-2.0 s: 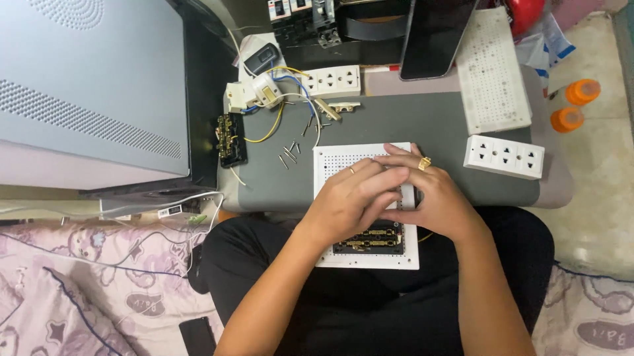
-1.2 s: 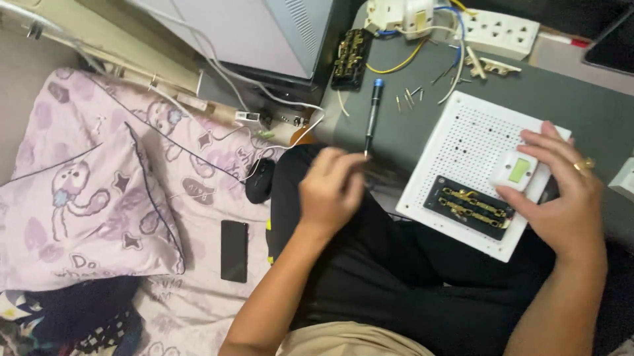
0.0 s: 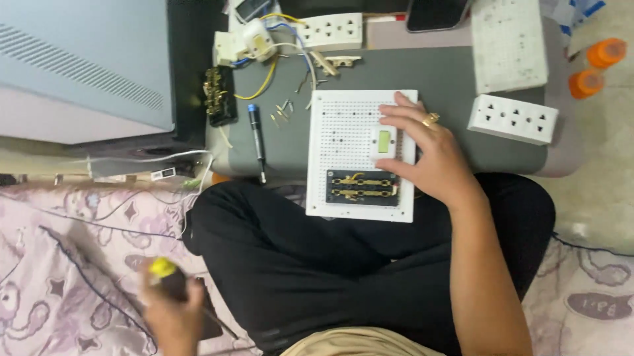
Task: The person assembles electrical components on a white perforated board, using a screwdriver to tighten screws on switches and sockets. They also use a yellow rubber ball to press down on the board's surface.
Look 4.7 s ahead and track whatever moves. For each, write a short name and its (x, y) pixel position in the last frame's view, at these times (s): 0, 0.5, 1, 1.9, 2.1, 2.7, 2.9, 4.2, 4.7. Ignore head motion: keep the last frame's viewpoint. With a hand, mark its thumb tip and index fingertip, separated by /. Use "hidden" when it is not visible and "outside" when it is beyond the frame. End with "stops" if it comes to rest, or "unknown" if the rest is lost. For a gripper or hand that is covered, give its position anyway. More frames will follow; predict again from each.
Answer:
large screwdriver with yellow and black handle: (171, 282) (351, 124) (415, 53) (488, 18) (457, 34) (489, 48) (507, 27) (456, 36) (479, 31)
left hand: (196, 281)/(147, 264) (373, 138)/(286, 130) (419, 103)/(382, 49) (451, 88)/(469, 9) (465, 98)/(452, 1) (491, 105)/(489, 31) (479, 89)/(500, 19) (472, 94)/(466, 23) (478, 91)/(473, 20)
right hand: (377, 162)/(378, 120) (381, 159)/(379, 117) (383, 155)/(384, 114) (383, 160)/(381, 119) (377, 162)/(381, 122) (388, 159)/(384, 113) (388, 158)/(384, 112) (391, 155)/(389, 115) (395, 156)/(394, 117)

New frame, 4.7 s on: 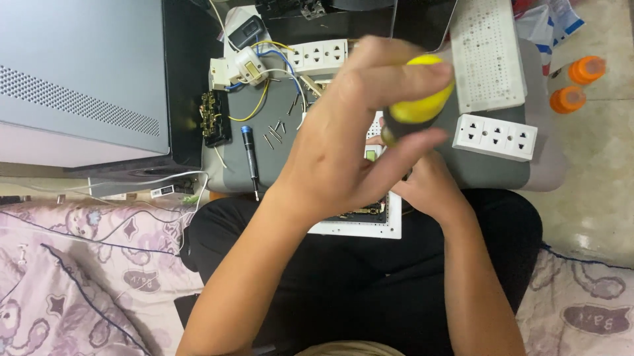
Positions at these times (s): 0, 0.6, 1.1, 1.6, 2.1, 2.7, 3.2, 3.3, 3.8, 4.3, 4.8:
large screwdriver with yellow and black handle: (416, 99) (419, 85) (404, 87) (442, 110) (411, 101) (417, 97) (402, 121) (404, 116) (412, 113) (406, 116) (413, 123)
left hand: (441, 130)/(427, 74) (418, 117)/(436, 53) (424, 118)/(439, 33) (455, 139)/(465, 56) (431, 132)/(415, 65) (423, 124)/(424, 78) (446, 138)/(418, 92) (445, 135)/(419, 87) (426, 135)/(429, 84) (434, 135)/(422, 86) (438, 137)/(437, 82)

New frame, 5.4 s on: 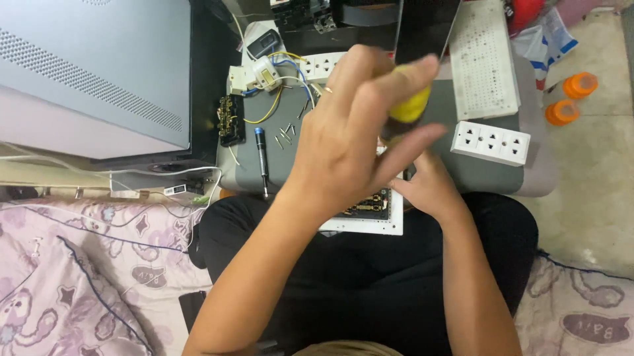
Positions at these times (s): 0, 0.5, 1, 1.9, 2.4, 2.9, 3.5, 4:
small black screwdriver with blue cap: (263, 162) (263, 162) (263, 162) (263, 151) (354, 132) (370, 133) (370, 138) (373, 145)
large screwdriver with yellow and black handle: (406, 103) (365, 99) (184, 272) hidden hidden hidden hidden hidden
left hand: (435, 120)/(425, 61) (368, 125)/(342, 67) (197, 268)/(176, 247) (269, 162)/(256, 143) (357, 149)/(330, 107) (373, 148)/(367, 116) (376, 148)/(375, 126) (376, 154)/(371, 139)
right hand: (379, 175)/(387, 140) (375, 179)/(382, 146) (376, 182)/(372, 146) (370, 182)/(370, 146) stops

